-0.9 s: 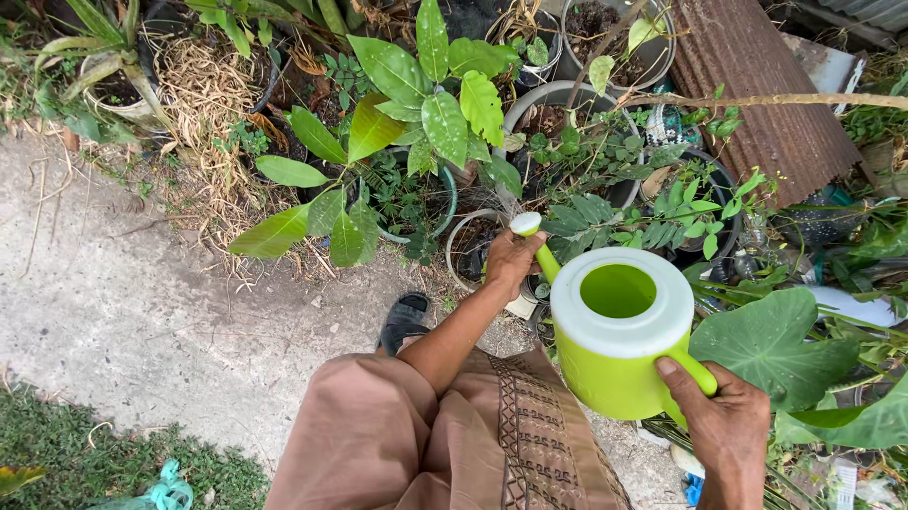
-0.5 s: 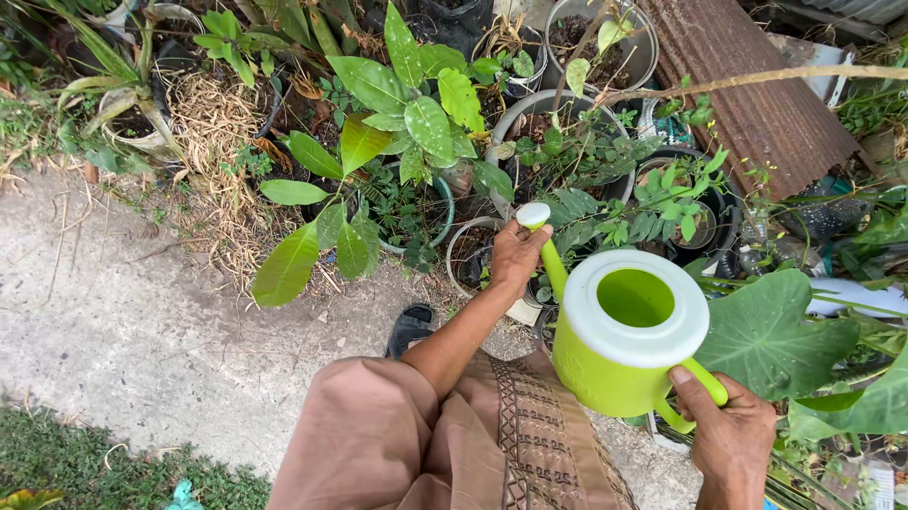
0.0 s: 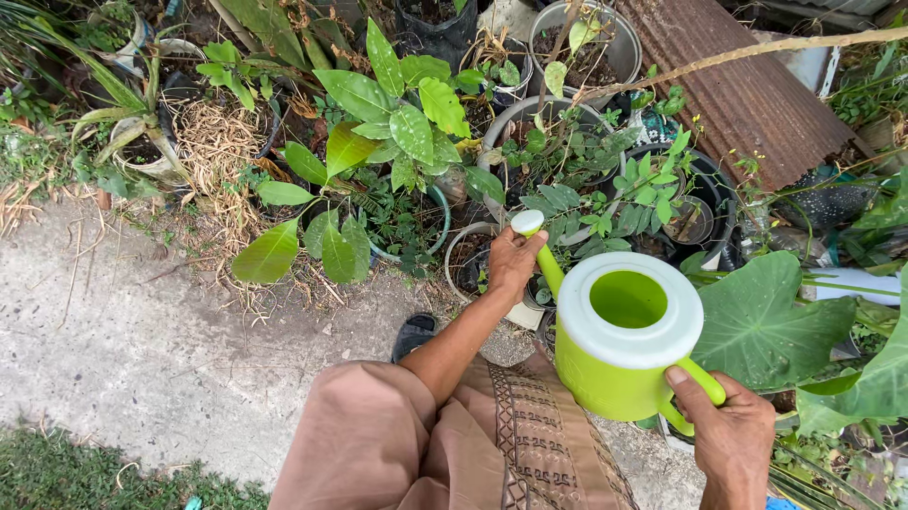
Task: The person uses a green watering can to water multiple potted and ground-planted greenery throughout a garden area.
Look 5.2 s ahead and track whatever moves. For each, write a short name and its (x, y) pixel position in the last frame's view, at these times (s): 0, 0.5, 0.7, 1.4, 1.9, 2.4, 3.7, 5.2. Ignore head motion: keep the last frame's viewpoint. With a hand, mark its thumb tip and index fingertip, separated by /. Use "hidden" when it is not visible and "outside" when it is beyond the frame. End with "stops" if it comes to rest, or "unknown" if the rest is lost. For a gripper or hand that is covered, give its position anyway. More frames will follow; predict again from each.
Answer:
green watering can with white top: (624, 333) (629, 323) (632, 318) (613, 314) (598, 327) (569, 323) (550, 332) (491, 329)
left hand: (545, 235)/(537, 225) (542, 239)/(534, 233) (544, 241)/(535, 236) (530, 224)/(522, 215) (520, 233)/(513, 225) (496, 239)/(489, 232) (483, 239)/(479, 229) (442, 233)/(443, 219)
right hand: (678, 372)/(678, 389) (678, 349)/(682, 357) (685, 343)/(689, 348) (664, 353)/(667, 362) (647, 367)/(650, 378) (610, 353)/(614, 359) (589, 370)/(594, 376) (525, 394)/(517, 413)

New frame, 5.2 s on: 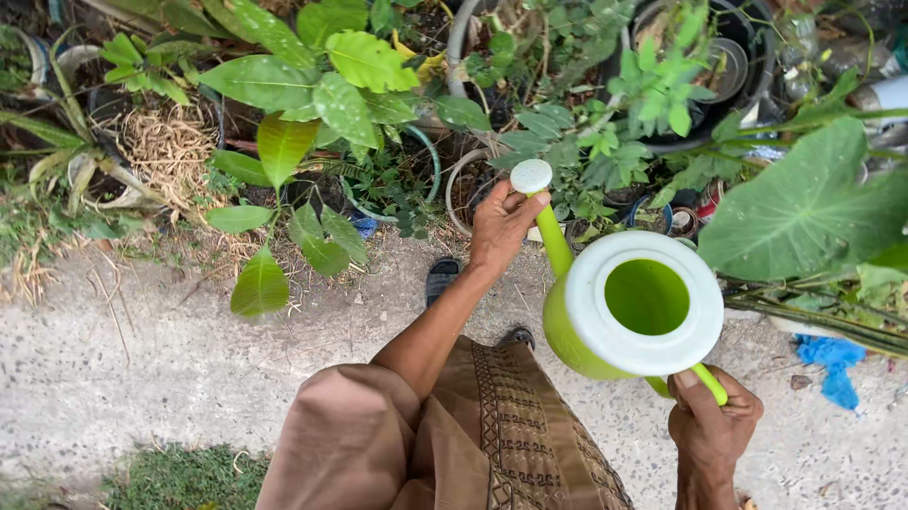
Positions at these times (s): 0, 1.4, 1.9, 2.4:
green watering can with white top: (629, 305) (656, 273) (628, 248) (670, 221)
left hand: (542, 199)/(536, 179) (602, 183)/(591, 174) (578, 164)/(569, 154) (581, 111)/(583, 96)
right hand: (687, 374)/(679, 395) (693, 321)/(685, 328) (666, 303)/(661, 297) (674, 307)/(668, 312)

